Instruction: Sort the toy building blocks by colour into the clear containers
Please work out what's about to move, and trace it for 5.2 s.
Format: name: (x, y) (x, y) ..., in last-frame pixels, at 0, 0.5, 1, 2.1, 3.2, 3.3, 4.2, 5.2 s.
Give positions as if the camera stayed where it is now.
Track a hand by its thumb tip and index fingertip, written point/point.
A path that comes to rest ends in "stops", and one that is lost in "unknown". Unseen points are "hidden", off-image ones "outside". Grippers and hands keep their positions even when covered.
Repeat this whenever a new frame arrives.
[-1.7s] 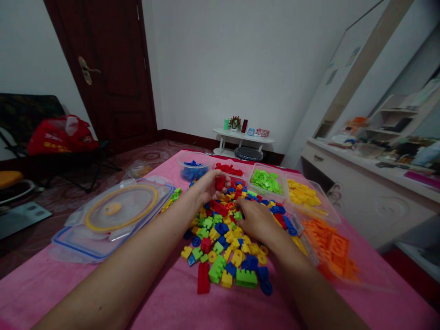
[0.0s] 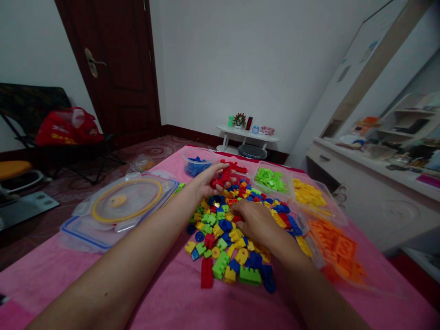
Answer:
bunch of red blocks: (221, 180) (228, 196) hidden hidden hidden hidden hidden (226, 182)
long red block: (237, 218) (244, 188) (262, 216) (253, 203) hidden hidden (245, 202) hidden
left hand: (230, 166)/(235, 172) (241, 170)/(248, 189) unknown
right hand: (240, 221)/(233, 216) (246, 191)/(245, 182) (272, 173)/(269, 169) (255, 208)/(247, 199) (243, 208)/(232, 198) (243, 209)/(233, 200) (245, 206)/(241, 201) (256, 236)/(247, 226)

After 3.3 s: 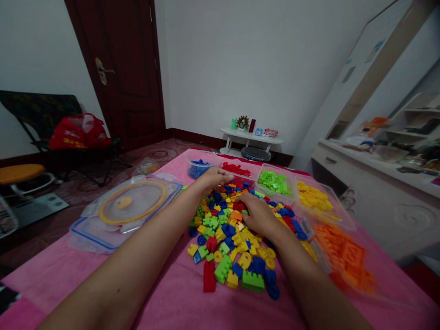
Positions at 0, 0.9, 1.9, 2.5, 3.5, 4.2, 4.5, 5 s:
small red block: (211, 244) (211, 244) (211, 244) (211, 244) (211, 244) (216, 241) (235, 222) (263, 191)
bunch of red blocks: hidden hidden (228, 185) hidden hidden hidden hidden (246, 202)
long red block: hidden (248, 205) hidden hidden (262, 223) hidden hidden hidden
right hand: (246, 213)/(236, 203) (248, 209)/(244, 204) (259, 240)/(250, 229) (249, 212)/(243, 209) (323, 224)/(321, 221) (213, 246)/(213, 238) (229, 226)/(234, 228) (248, 192)/(252, 188)

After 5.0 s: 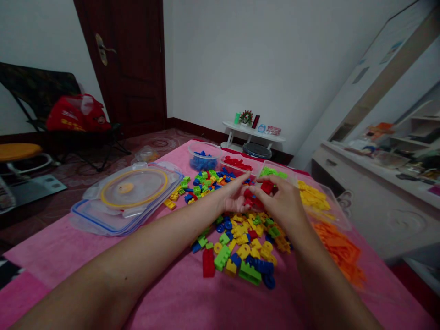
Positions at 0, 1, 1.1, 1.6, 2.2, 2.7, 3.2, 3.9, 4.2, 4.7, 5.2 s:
flat red rectangular block: (208, 263) (241, 205) (258, 183) hidden hidden hidden hidden hidden hidden hidden hidden
bunch of red blocks: (249, 196) (236, 183) (240, 184) (237, 170) (251, 164) (242, 162) (242, 162) hidden hidden hidden hidden
bunch of blue blocks: hidden hidden hidden hidden hidden hidden (239, 205) (242, 202) (247, 203) (257, 187) (257, 191)
left hand: (250, 174)/(261, 192) (245, 170)/(252, 174) (248, 171)/(255, 177) (239, 161)/(244, 164) (251, 171)/(248, 171) (227, 198)/(231, 189) (225, 188)/(228, 189) (212, 203)/(220, 200) (220, 195)/(221, 195) (254, 183)/(251, 183) (252, 184)/(252, 185)
right hand: (252, 186)/(256, 183) (244, 208)/(238, 202) (256, 191)/(253, 181) (287, 172)/(284, 172) (261, 197)/(255, 191) (253, 208)/(248, 200) (240, 207)/(235, 201) (243, 204)/(239, 198) (245, 207)/(245, 202) (259, 185)/(262, 184) (263, 192)/(255, 184)

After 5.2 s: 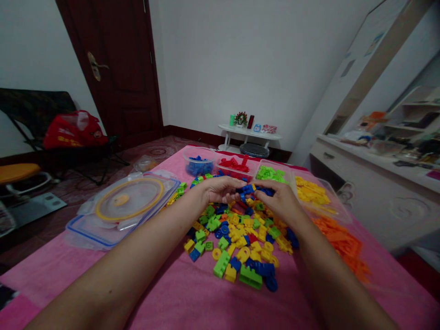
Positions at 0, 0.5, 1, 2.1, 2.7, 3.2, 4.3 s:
bunch of blue blocks: (253, 191) (244, 191) hidden (205, 165) hidden hidden hidden
bunch of yellow blocks: hidden hidden hidden hidden hidden (254, 208) (259, 197)
left hand: (246, 185)/(246, 186) (244, 175)/(251, 187) unknown
right hand: (258, 191)/(249, 184) (251, 186)/(247, 174) (244, 189)/(245, 172) (287, 163)/(267, 168) (263, 206)/(249, 195) (255, 209)/(253, 203) (261, 184)/(255, 187)

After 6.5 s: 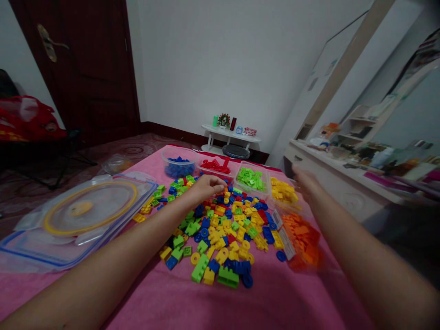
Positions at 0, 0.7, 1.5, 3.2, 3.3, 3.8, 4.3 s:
pile of mixed coloured blocks: (220, 226) (211, 222) (218, 210) hidden (218, 218) (219, 220) (212, 230)
left hand: (226, 188)/(227, 188) (209, 158)/(210, 159) (158, 115)/(160, 105) (171, 124)/(174, 116) (171, 125)/(174, 116) (183, 148)/(185, 147) (198, 181)/(195, 184)
right hand: (294, 164)/(285, 171) (219, 243)/(208, 229) (148, 198)/(157, 187) unknown

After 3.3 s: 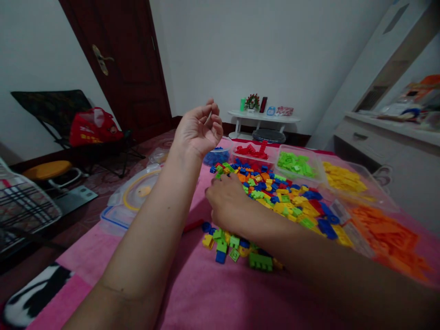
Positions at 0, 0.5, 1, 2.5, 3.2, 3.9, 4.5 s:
bunch of blue blocks: hidden hidden hidden (263, 208) (280, 186) (282, 175) (283, 166)
pile of mixed coloured blocks: (267, 206) (267, 208) (260, 218) stops
left hand: (213, 107)/(215, 96) (222, 133)/(224, 132) (236, 167)/(233, 171) (226, 197)/(230, 188) (228, 182)/(237, 184) (232, 190)/(234, 187) (272, 161)/(269, 163)
right hand: (209, 212)/(208, 203) (212, 232)/(210, 230) (263, 184)/(261, 183) (263, 212)/(258, 206) (278, 175)/(265, 179) (253, 205)/(252, 199) (291, 164)/(286, 163)

